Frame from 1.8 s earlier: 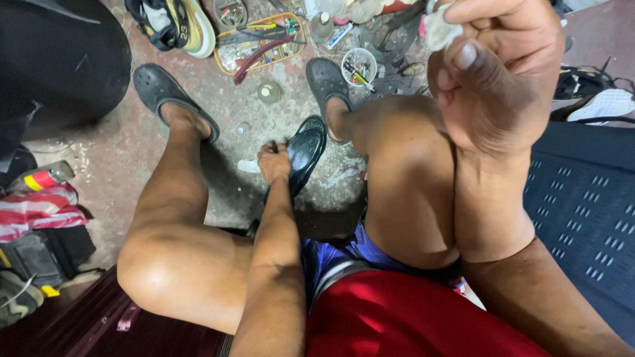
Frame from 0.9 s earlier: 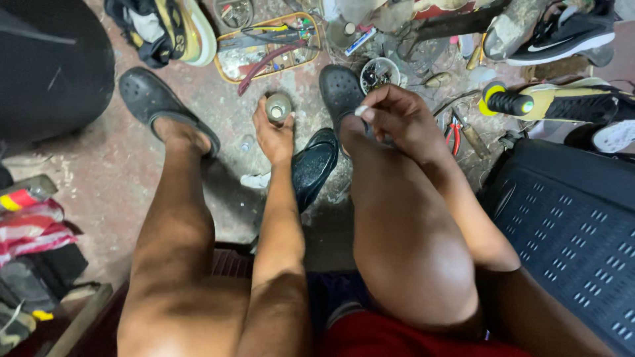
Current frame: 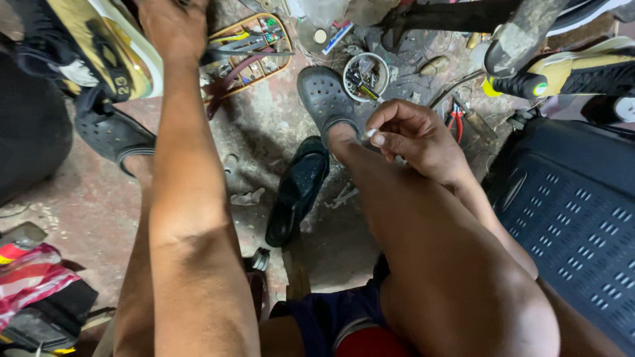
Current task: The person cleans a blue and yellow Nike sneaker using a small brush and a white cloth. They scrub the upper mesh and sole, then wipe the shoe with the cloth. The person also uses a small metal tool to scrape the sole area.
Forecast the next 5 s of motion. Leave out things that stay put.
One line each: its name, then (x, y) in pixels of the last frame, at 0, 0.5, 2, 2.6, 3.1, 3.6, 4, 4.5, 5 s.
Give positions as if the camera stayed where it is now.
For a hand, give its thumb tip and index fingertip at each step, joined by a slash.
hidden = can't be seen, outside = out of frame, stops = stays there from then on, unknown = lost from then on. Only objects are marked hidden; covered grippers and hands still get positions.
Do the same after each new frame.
small white cloth wad: (372, 134) (367, 131) (300, 116) hidden hidden hidden hidden (308, 98) (302, 101)
small clear plastic bottle: (230, 165) (230, 165) (302, 128) (298, 126) (302, 133) (299, 142) (279, 122) (291, 118) (286, 114)
right hand: (376, 137)/(371, 129) (372, 135)/(364, 127) (305, 122)/(312, 115) (308, 130)/(316, 116) (310, 140)/(314, 125) (310, 130)/(298, 120) (303, 110)/(295, 90) (313, 106)/(307, 93) (309, 104)/(297, 97)

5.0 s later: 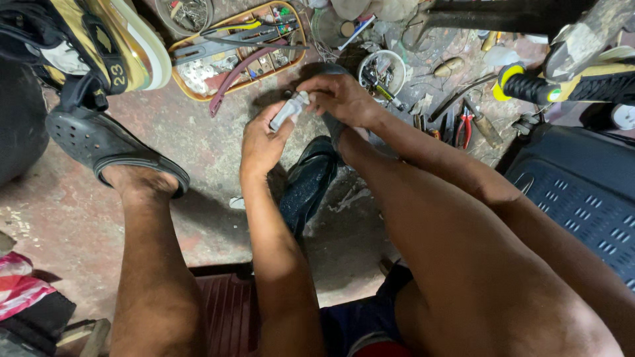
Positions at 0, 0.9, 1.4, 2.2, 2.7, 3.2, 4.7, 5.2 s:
small white cloth wad: (305, 97) (305, 97) (303, 103) hidden hidden hidden outside outside
small clear plastic bottle: (288, 111) (289, 110) (287, 119) (234, 140) (234, 136) hidden hidden hidden
left hand: (294, 120)/(288, 104) (294, 117)/(290, 105) (293, 126)/(289, 110) (245, 136)/(226, 133) (235, 139)/(201, 139) unknown
right hand: (311, 100)/(299, 92) (309, 106)/(300, 92) (308, 109)/(299, 96) (242, 88)/(235, 78) (257, 108)/(247, 98) unknown

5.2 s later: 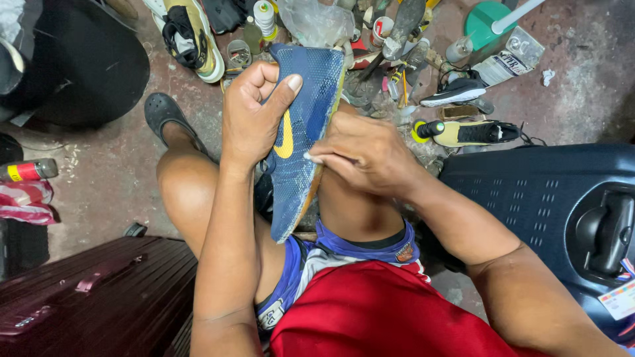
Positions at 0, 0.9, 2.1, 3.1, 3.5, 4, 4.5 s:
small white cloth wad: (308, 156) (310, 154) (310, 195) (331, 79) (302, 108) (305, 195) (315, 196)
blue and yellow Nike sneaker: (301, 134) (296, 118) (300, 125) (300, 120) (294, 115) stops
left hand: (296, 79)/(293, 85) (296, 72)/(279, 69) (301, 79)/(278, 78) (290, 73)/(277, 75) (271, 42)/(267, 52) (271, 35)/(237, 53) (265, 38)/(240, 57)
right hand: (318, 147)/(315, 140) (316, 154)/(313, 151) (323, 191)/(319, 186) (344, 83)/(341, 77) (320, 108)/(312, 103) (320, 190)/(317, 192) (334, 195)/(327, 196)

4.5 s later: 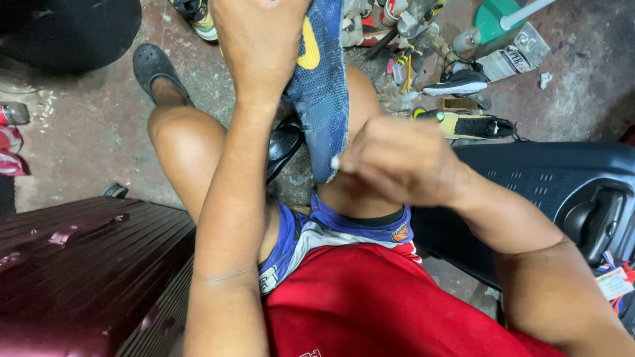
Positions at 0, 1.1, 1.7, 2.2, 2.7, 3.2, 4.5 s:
small white cloth wad: (335, 163) (342, 99) (341, 105) (332, 129) (348, 100) (333, 133) (332, 97)
blue and yellow Nike sneaker: (319, 71) (311, 115) (311, 112) (301, 115) (317, 102) (316, 101) (295, 74)
left hand: outside (315, 93)/(300, 87) (310, 101)/(295, 89) (298, 86)/(290, 104) (331, 91)/(318, 94) (325, 95)/(314, 92) (313, 61)/(291, 65)
right hand: (355, 164)/(348, 163) (348, 97)/(353, 92) (352, 99)/(353, 93) (344, 132)/(346, 123) (356, 109)/(358, 101) (348, 138)/(347, 130) (340, 106)/(342, 98)

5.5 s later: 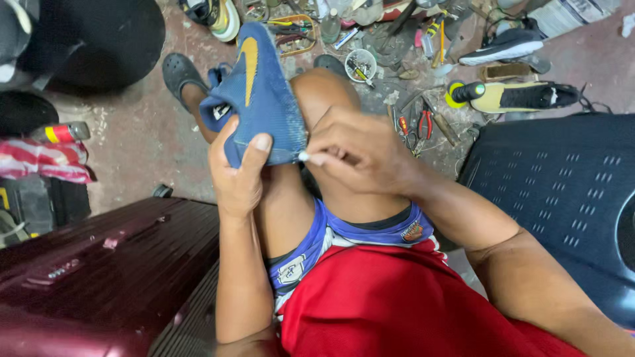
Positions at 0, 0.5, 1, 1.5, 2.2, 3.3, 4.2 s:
small white cloth wad: (303, 156) (298, 162) (295, 146) (317, 129) (281, 159) (274, 196) (278, 179)
blue and yellow Nike sneaker: (260, 99) (260, 105) (263, 101) (259, 111) (250, 111) (242, 120) (245, 116)
left hand: (264, 140)/(257, 122) (273, 159)/(271, 133) (276, 158)/(274, 131) (258, 143)/(268, 110) (267, 159)/(269, 127) (252, 168)/(263, 141) (224, 122)/(242, 104)
right hand: (319, 150)/(316, 144) (304, 159)/(301, 153) (311, 154)/(303, 150) (325, 128)/(325, 123) (295, 160)/(288, 154) (290, 196)/(277, 191) (294, 180)/(288, 178)

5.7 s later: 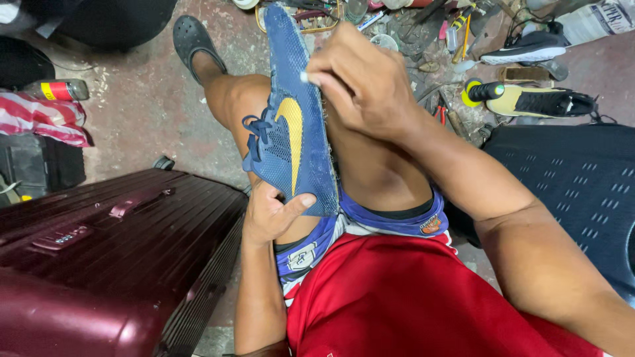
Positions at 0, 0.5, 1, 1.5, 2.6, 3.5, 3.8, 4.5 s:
small white cloth wad: (305, 76) (306, 176) (307, 176) (313, 128) (305, 91) (355, 87) (353, 94) (423, 37)
blue and yellow Nike sneaker: (295, 129) (285, 132) (294, 130) (300, 132) (303, 127) (316, 120) (336, 131) (368, 101)
left hand: (311, 198)/(309, 177) (246, 175)/(244, 184) (296, 113)/(263, 63) (302, 124)/(269, 77) (331, 146)/(260, 50) (338, 140)/(270, 14) (364, 162)/(314, 36) (382, 162)/(354, 20)
right hand: (311, 84)/(312, 79) (315, 171)/(312, 166) (317, 180)/(312, 174) (320, 123)/(318, 116) (309, 87)/(311, 78) (368, 92)/(368, 87) (361, 95)/(363, 83) (426, 38)/(436, 28)

